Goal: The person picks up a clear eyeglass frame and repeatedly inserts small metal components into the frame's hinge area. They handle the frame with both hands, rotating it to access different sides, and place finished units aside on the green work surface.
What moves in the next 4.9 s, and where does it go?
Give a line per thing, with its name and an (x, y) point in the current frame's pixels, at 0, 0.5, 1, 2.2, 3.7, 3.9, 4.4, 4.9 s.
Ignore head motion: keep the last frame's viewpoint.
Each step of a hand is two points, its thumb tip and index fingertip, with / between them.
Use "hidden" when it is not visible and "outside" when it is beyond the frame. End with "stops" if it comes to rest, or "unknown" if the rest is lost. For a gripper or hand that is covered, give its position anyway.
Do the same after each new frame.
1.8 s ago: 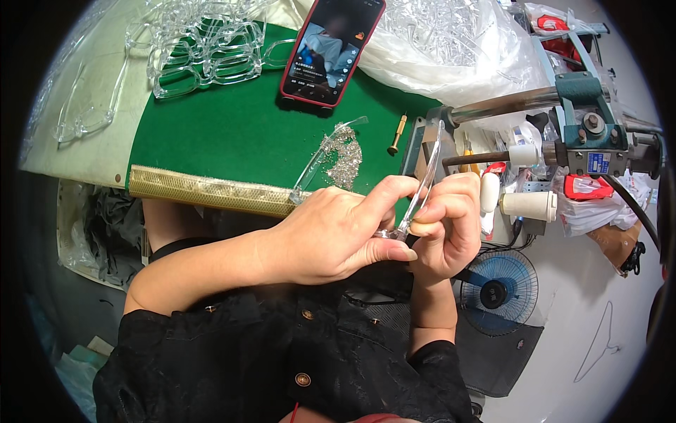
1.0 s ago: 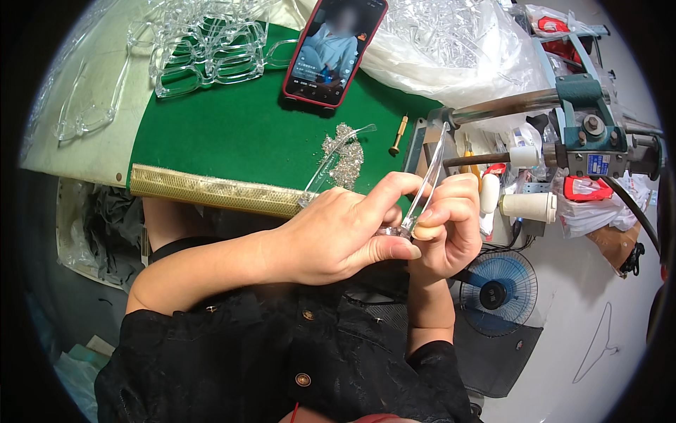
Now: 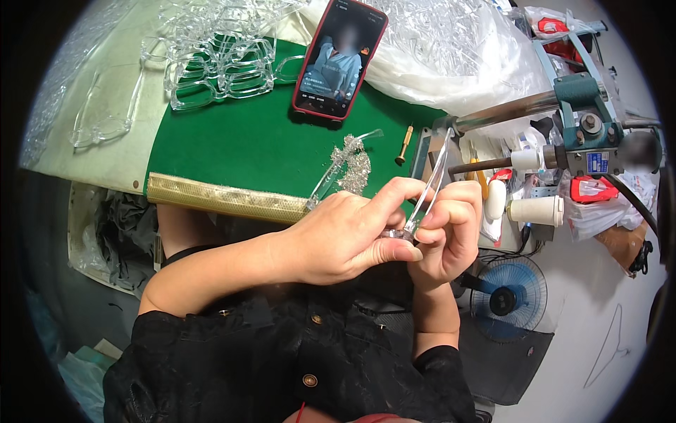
clear eyeglass frame: (401, 220) (400, 219) (399, 212) (397, 211) (397, 210) (397, 211) (429, 193) (496, 172)
left hand: (414, 260)/(417, 189) (414, 261)/(413, 187) (414, 249)/(411, 184) (413, 241)/(411, 181) (414, 241)/(409, 178) (414, 243)/(411, 179) (445, 225)/(445, 158) (478, 188)/(468, 179)
right hand: (411, 221)/(423, 219) (405, 225)/(422, 218) (415, 282)/(418, 198) (400, 265)/(415, 196) (408, 275)/(415, 196) (407, 276)/(414, 195) (447, 212)/(431, 183) (525, 178)/(514, 171)

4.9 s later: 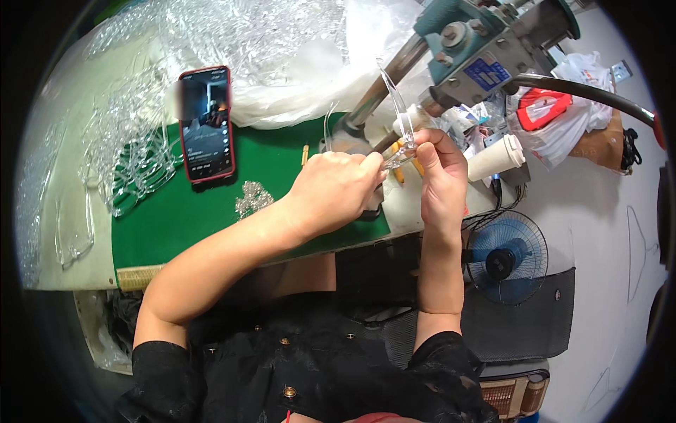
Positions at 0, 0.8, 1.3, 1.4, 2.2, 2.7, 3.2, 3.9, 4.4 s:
clear eyeglass frame: (389, 153) (399, 140) (155, 270) (102, 311) (73, 243) stops
clear eyeglass frame: hidden hidden hidden hidden (147, 173) (86, 203) (175, 270) (183, 268) (186, 271)
press lever with red knob: (597, 95) (547, 164) hidden hidden hidden hidden (571, 91) stops
left hand: (380, 178)/(365, 174) (408, 165)/(394, 162) (144, 275)/(159, 269) (89, 311)/(103, 306) (154, 178)/(148, 170) (91, 150)/(107, 141) (196, 309)/(183, 228) (213, 310)/(193, 235) (216, 315)/(194, 236)
right hand: (420, 144)/(410, 142) (575, 191)/(567, 172) (406, 197)/(421, 179) (396, 205)/(407, 189) (351, 213)/(355, 205) (306, 244)/(294, 220) (300, 235)/(298, 231) (300, 244)/(300, 237) (296, 242)/(302, 237)

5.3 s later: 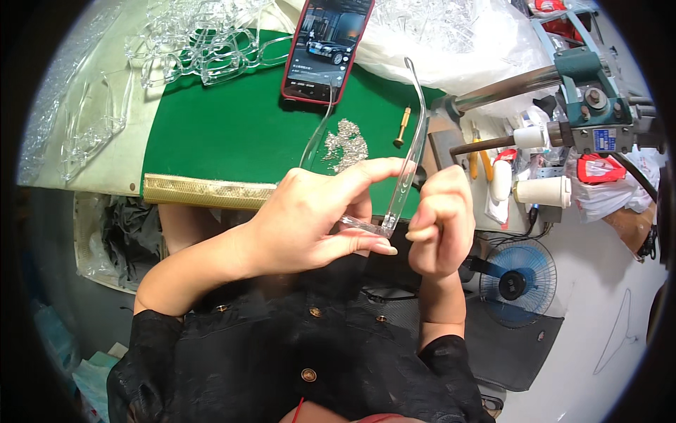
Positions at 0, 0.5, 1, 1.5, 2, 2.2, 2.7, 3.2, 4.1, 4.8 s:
clear eyeglass frame: (370, 217) (379, 217) (382, 218) (383, 217) (386, 214) (400, 194) (500, 159) (508, 146) (471, 175) (167, 207)
left hand: (375, 248)/(398, 164) (393, 248)/(416, 167) (396, 250)/(415, 167) (395, 252)/(416, 171) (399, 244)/(419, 163) (407, 220)/(430, 142) (483, 175)/(489, 167) (498, 157)/(502, 155) (431, 206)/(477, 165) (109, 162)/(117, 118)
right hand: (398, 215)/(413, 212) (394, 223)/(413, 211) (402, 215)/(419, 208) (404, 221)/(418, 210) (413, 222)/(428, 202) (431, 231)/(434, 174) (519, 168)/(515, 159) (530, 151)/(524, 154) (552, 202)/(568, 187) (383, 197)/(383, 181)

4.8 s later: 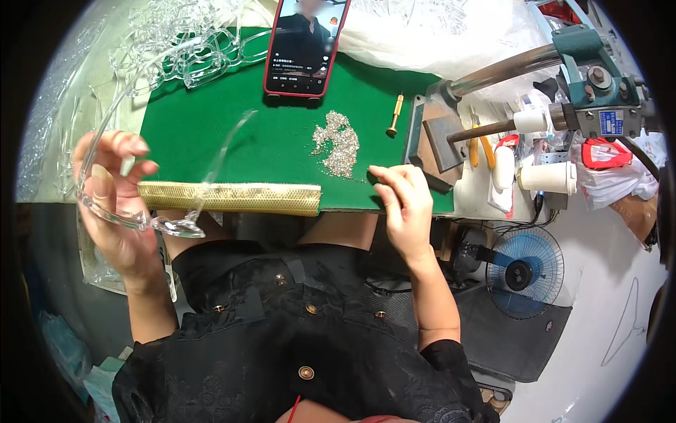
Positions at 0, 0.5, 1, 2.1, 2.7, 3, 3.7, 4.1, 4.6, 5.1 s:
clear eyeglass frame: (153, 217) (180, 197) (198, 192) (363, 212) (364, 215) (364, 212) (415, 185) (506, 146) (511, 134) (517, 134)
press lever with red knob: (644, 162) (644, 162) (644, 162) (644, 162) (644, 162) (644, 162) (644, 162) (644, 162) (644, 162) (646, 199)
left hand: (94, 180)/(99, 135) (172, 229)/(180, 109) (177, 225)/(196, 112) (393, 252)/(395, 156) (398, 257)/(393, 158) (395, 257)/(392, 159) (434, 217)/(429, 128) (475, 160)/(468, 150) (500, 148)/(485, 140) (502, 147)/(488, 143)
right hand: (377, 189)/(376, 173) (369, 184)/(375, 179) (365, 181)/(373, 178) (384, 209)/(404, 199) (388, 212)/(407, 199) (384, 212)/(404, 202) (432, 202)/(422, 172) (522, 148)/(513, 144) (583, 152)/(587, 141) (643, 225)/(653, 202)

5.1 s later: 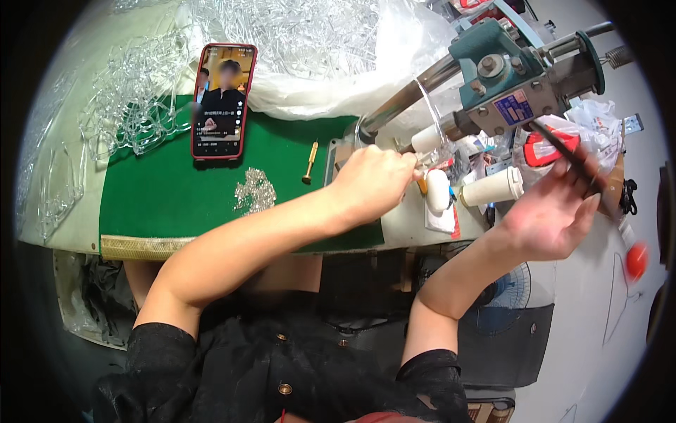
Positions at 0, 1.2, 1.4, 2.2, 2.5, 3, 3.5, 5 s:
clear eyeglass frame: (59, 196) (54, 207) (58, 173) hidden hidden hidden hidden hidden
clear eyeglass frame: (420, 159) (59, 208) (60, 176) hidden hidden (64, 179) stops
clear eyeglass frame: hidden hidden hidden (137, 98) (111, 177) (139, 232) (167, 259) (273, 260)
clear eyeglass frame: (58, 188) (54, 199) (59, 165) hidden hidden hidden hidden hidden
press lever with red knob: (586, 174) hidden hidden (561, 133) stops
left hand: (413, 175)/(400, 174) (50, 232)/(51, 197) (57, 192)/(56, 170) (141, 78)/(139, 84) (95, 126)/(127, 105) (101, 232)/(144, 166) (172, 296)/(172, 193) (294, 291)/(299, 206)
right hand: (589, 203)/(597, 173) (372, 216)/(376, 212) (367, 216)/(369, 213) (279, 252)/(290, 214) (293, 250)/(292, 227) (295, 237)/(296, 231) (302, 224)/(304, 225) (284, 261)/(302, 250)

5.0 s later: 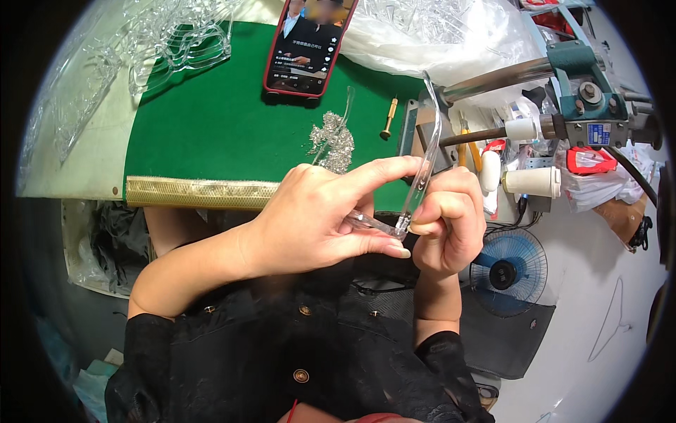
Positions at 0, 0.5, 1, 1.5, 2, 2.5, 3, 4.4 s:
clear eyeglass frame: (378, 217) (379, 216) (379, 216) (379, 214) (403, 199) (493, 158) (502, 138) (193, 189)
left hand: (389, 252)/(414, 162) (388, 246)/(412, 160) (388, 245)/(411, 158) (391, 247)/(407, 156) (410, 216)/(430, 133) (477, 167)/(487, 158) (482, 152)/(495, 146) (160, 122)/(124, 68)
right hand: (401, 221)/(417, 211) (397, 214)/(414, 206) (395, 216)/(412, 206) (400, 214)/(419, 209) (448, 204)/(426, 177) (524, 164)/(512, 139) (521, 144)/(515, 140) (345, 216)/(371, 184)

